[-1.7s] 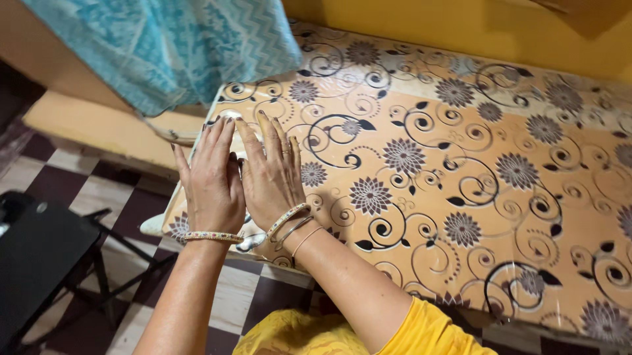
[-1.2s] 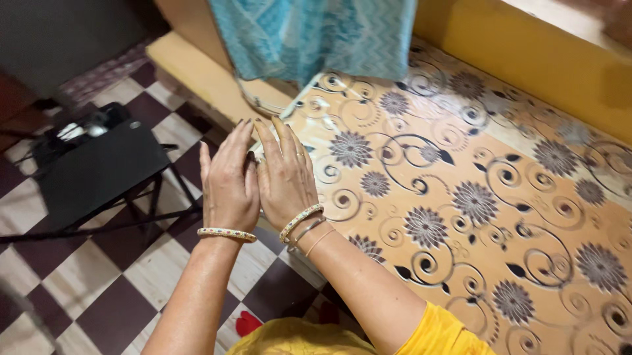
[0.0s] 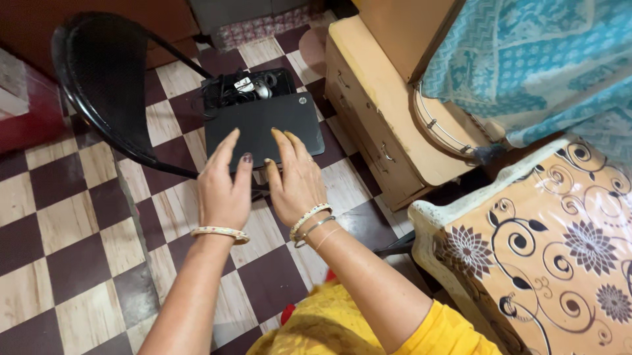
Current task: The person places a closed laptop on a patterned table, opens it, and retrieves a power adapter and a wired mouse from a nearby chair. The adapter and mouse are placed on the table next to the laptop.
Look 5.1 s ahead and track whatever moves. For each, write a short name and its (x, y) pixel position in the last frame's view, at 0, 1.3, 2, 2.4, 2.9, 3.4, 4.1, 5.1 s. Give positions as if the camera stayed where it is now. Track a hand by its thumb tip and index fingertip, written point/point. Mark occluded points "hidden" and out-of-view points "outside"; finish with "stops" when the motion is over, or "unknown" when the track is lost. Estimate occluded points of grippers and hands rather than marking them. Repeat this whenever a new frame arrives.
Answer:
black HP laptop: (264, 130) (264, 130) (249, 123) (250, 128) (253, 128) (252, 126) (250, 119) (252, 99)
left hand: (247, 156)/(235, 130) (221, 116)/(202, 119) (228, 129)/(203, 138) (227, 129)/(202, 142) (228, 130)/(212, 146) (227, 125)/(214, 141) (222, 118)/(204, 134) (213, 99)/(189, 109)
right hand: (270, 162)/(278, 129) (252, 96)/(266, 87) (261, 107)/(285, 89) (272, 104)/(299, 93) (273, 99)/(298, 98) (274, 95)/(298, 97) (272, 87)/(299, 90) (291, 70)/(322, 65)

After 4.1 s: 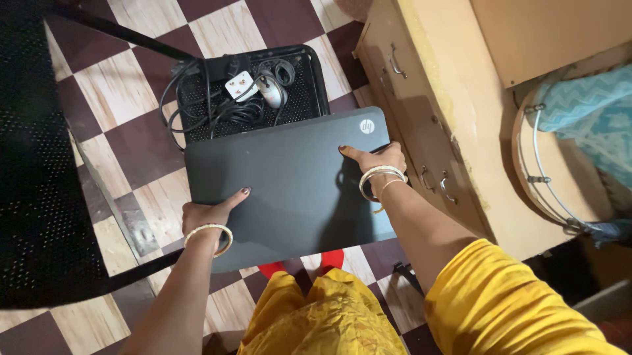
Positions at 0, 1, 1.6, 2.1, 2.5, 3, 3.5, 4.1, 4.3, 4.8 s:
black HP laptop: (291, 187) (367, 322) outside outside outside outside outside outside outside outside
left hand: (246, 193)/(213, 212) (276, 328)/(213, 318) outside/(301, 352) outside outside outside outside outside outside outside
right hand: (341, 151)/(383, 153) (454, 255)/(503, 224) outside outside outside outside outside outside outside outside

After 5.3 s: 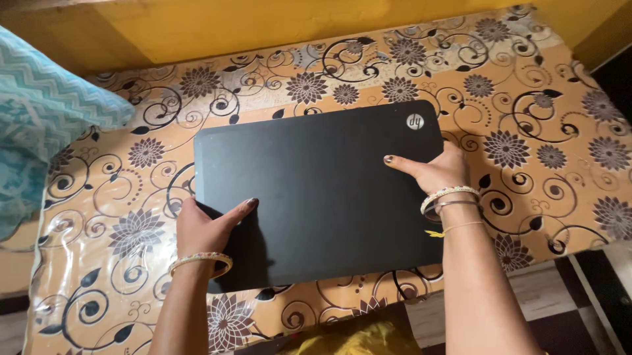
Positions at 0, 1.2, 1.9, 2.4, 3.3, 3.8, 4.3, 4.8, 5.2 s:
black HP laptop: (322, 194) (316, 154) (303, 152) (302, 151) (298, 156) (295, 150) (292, 153) stops
left hand: (252, 203)/(213, 205) (250, 157)/(224, 171) (232, 155)/(213, 172) (231, 151)/(212, 171) (235, 156)/(195, 165) (259, 178)/(214, 161) (291, 212)/(254, 173) (293, 226)/(257, 179) (291, 226)/(250, 184)
right hand: (390, 164)/(413, 151) (369, 129)/(384, 119) (355, 126)/(367, 114) (353, 126)/(367, 115) (348, 140)/(386, 108) (288, 215)/(287, 153) (300, 220)/(277, 164) (306, 222)/(276, 171) (305, 223)/(275, 171)

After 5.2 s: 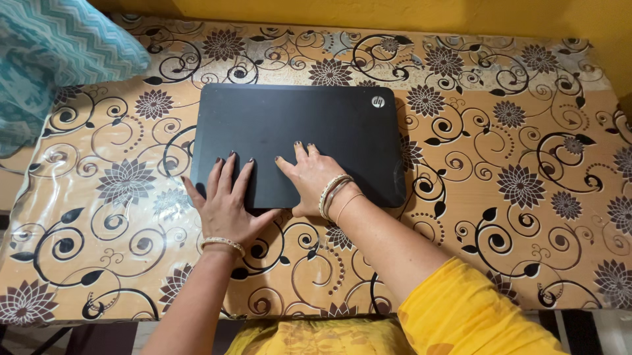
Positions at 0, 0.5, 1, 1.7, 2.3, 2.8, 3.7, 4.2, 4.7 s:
left hand: (282, 214)/(251, 163) (278, 216)/(237, 166) (281, 209)/(188, 169) (264, 206)/(191, 168) (264, 207)/(175, 182) (266, 202)/(173, 185) (264, 202)/(211, 175) (266, 201)/(197, 170) (266, 202)/(191, 172)
right hand: (296, 214)/(278, 156) (297, 216)/(278, 156) (298, 217)/(284, 156) (297, 199)/(282, 179) (284, 197)/(267, 181) (283, 193)/(276, 186) (284, 190)/(276, 184) (282, 181)/(277, 177) (283, 171)/(278, 171)

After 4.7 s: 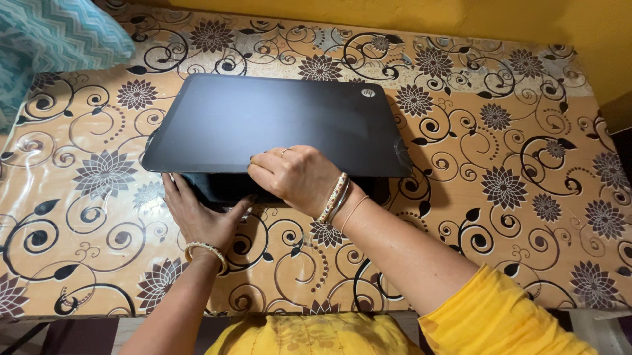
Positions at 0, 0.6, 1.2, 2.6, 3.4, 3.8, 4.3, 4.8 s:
right hand: (266, 172)/(261, 172) (265, 157)/(257, 154) (270, 147)/(262, 142) (275, 110)/(260, 101) (276, 89)/(261, 81) (277, 78)/(261, 69) (276, 61)/(257, 50) (282, 49)/(259, 37)

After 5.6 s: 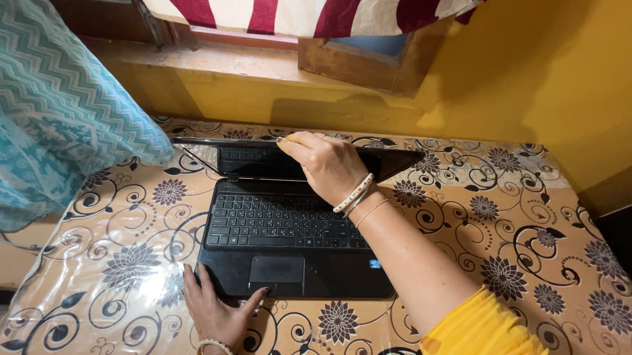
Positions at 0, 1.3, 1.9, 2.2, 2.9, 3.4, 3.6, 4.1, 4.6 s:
right hand: (302, 150)/(281, 143) (303, 135)/(281, 128) (303, 131)/(282, 123) (303, 129)/(283, 121) (301, 123)/(284, 116) (303, 120)/(284, 110) (304, 117)/(284, 108) (303, 113)/(284, 105) (302, 111)/(285, 102)

